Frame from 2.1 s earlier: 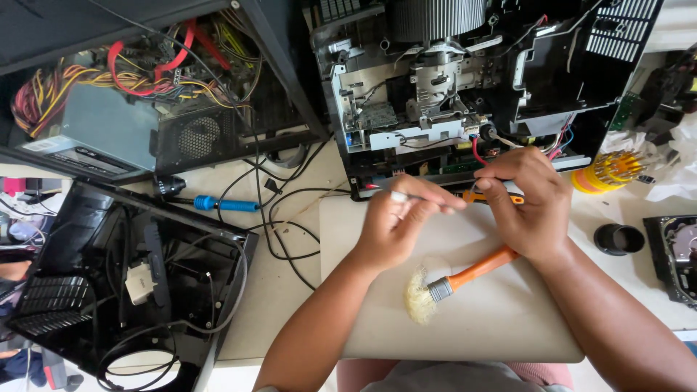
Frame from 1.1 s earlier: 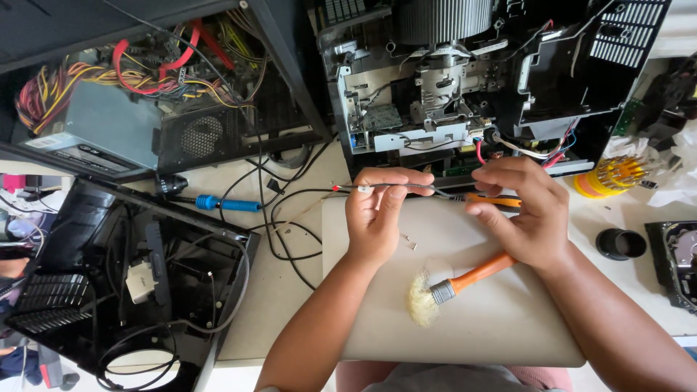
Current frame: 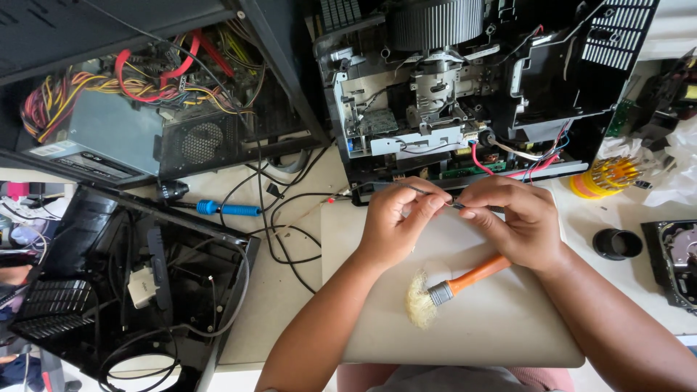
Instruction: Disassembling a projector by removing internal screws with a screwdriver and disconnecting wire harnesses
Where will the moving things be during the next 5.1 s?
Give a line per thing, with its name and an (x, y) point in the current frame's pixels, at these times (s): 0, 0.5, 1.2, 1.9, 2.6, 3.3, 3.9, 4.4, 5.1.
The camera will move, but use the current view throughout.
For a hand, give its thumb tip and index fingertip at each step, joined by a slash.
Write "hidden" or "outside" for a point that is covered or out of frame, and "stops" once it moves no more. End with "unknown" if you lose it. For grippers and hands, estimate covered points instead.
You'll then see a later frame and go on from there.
thin black wire with red and blue connectors: (394, 184) (389, 187) (398, 194) (381, 195) (385, 193) (385, 193) (400, 195) (416, 200) (412, 200)
left hand: (440, 196)/(445, 199) (439, 195)/(442, 196) (446, 201)/(446, 198) (438, 196)/(440, 196) (443, 198)/(445, 196) (437, 195)/(444, 194) (444, 201)/(444, 196) (421, 208)/(423, 191) (449, 208)/(447, 204)
right hand: (460, 209)/(463, 201) (456, 205)/(460, 187) (456, 205)/(452, 201) (472, 199)/(464, 186) (458, 208)/(460, 193) (461, 206)/(463, 193) (454, 222)/(464, 184) (484, 198)/(485, 195) (473, 207)/(468, 201)

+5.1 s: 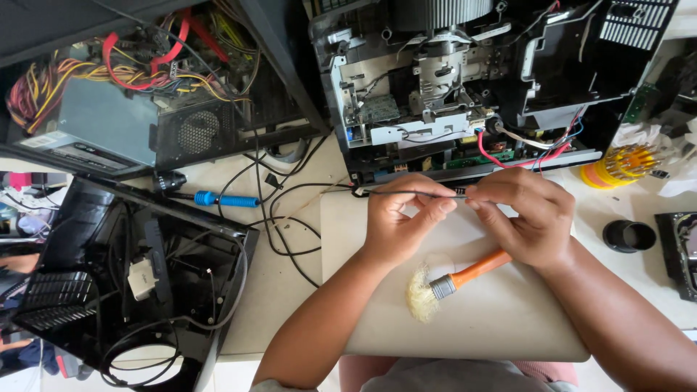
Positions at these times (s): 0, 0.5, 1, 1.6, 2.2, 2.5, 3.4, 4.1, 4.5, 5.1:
thin black wire with red and blue connectors: (414, 193) (410, 204) (428, 195) (445, 203) (465, 199) (468, 198) (475, 232) (479, 238) (456, 200) (447, 190)
left hand: (453, 202)/(451, 197) (446, 196)/(451, 197) (439, 198)/(441, 190) (447, 203)/(452, 202) (441, 202)/(445, 192) (424, 193)/(434, 179) (463, 210)/(463, 203) (465, 209)/(466, 210) (419, 190)/(426, 188) (415, 183)/(421, 180)
right hand: (478, 201)/(473, 194) (469, 209)/(476, 195) (497, 182)/(500, 180) (477, 213)/(480, 193) (469, 213)/(474, 194) (470, 206)/(470, 189) (465, 210)/(465, 206) (472, 220)/(474, 222) (496, 214)/(488, 208) (504, 156)/(502, 165)

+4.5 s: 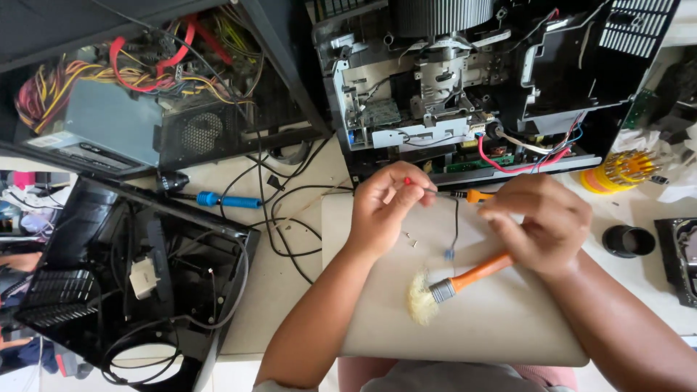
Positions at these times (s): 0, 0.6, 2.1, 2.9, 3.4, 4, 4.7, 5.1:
thin black wire with red and blue connectors: (454, 198) (446, 188) (454, 186) (458, 196) (460, 200) (449, 202) (415, 194) (408, 200)
left hand: (418, 187)/(425, 187) (415, 181)/(420, 178) (388, 176)/(390, 175) (441, 200)/(426, 150) (448, 206)/(451, 196) (441, 200)/(440, 194) (438, 196)/(437, 177) (451, 200)/(452, 194)
right hand: (494, 212)/(486, 207) (502, 156)/(500, 164) (466, 191)/(461, 185) (469, 195)/(462, 192) (472, 201)/(457, 200) (463, 206)/(453, 201) (468, 198)/(469, 181) (460, 202)/(463, 188)

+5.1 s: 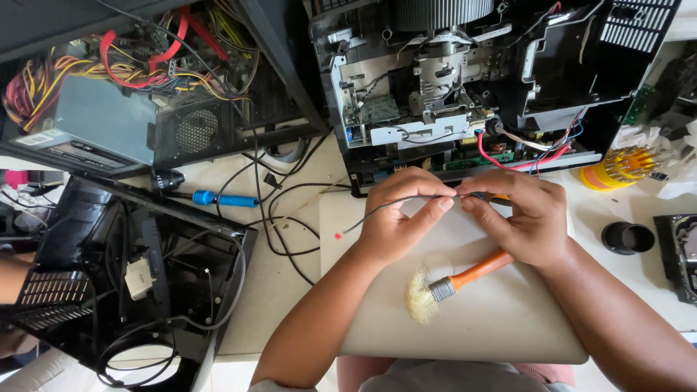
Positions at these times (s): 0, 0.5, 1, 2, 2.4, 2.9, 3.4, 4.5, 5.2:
thin black wire with red and blue connectors: (408, 198) (415, 196) (397, 198) (398, 217) (396, 208) (440, 197) (447, 194) (453, 202) (452, 207)
left hand: (452, 198)/(452, 192) (448, 196)/(446, 196) (447, 195)/(451, 193) (455, 205)/(455, 210) (443, 202)/(442, 216) (446, 198)/(449, 194) (441, 194)/(445, 196) (437, 194)/(448, 177) (446, 206)/(448, 211)
right hand: (460, 200)/(463, 186) (455, 206)/(456, 193) (461, 197)/(462, 193) (465, 204)/(457, 212) (474, 197)/(468, 201) (475, 192)/(477, 188) (462, 199)/(457, 196) (464, 202)/(456, 204) (459, 209)/(460, 205)

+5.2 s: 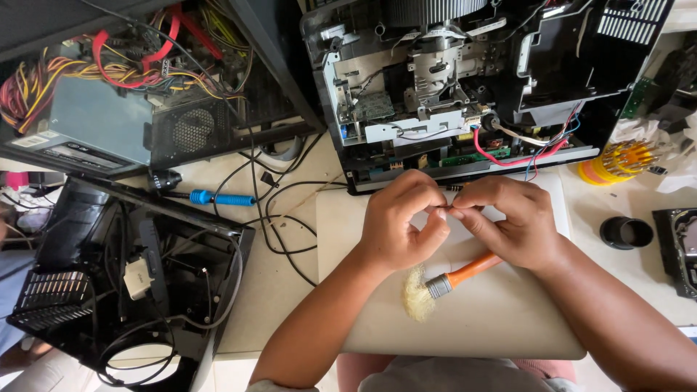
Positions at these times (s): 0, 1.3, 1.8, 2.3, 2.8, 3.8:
thin black wire with red and blue connectors: (448, 207) (446, 200) (442, 206) (460, 191) (458, 173) (451, 161)
left hand: (441, 206)/(443, 211) (437, 201)/(438, 202) (433, 206)/(436, 205) (431, 191)/(439, 184) (418, 182)/(426, 170) (399, 173)/(406, 163)
right hand: (454, 209)/(456, 204) (456, 197)/(454, 197) (451, 206)/(450, 204) (504, 191)/(497, 194) (530, 172)/(523, 178) (516, 172)/(504, 161)

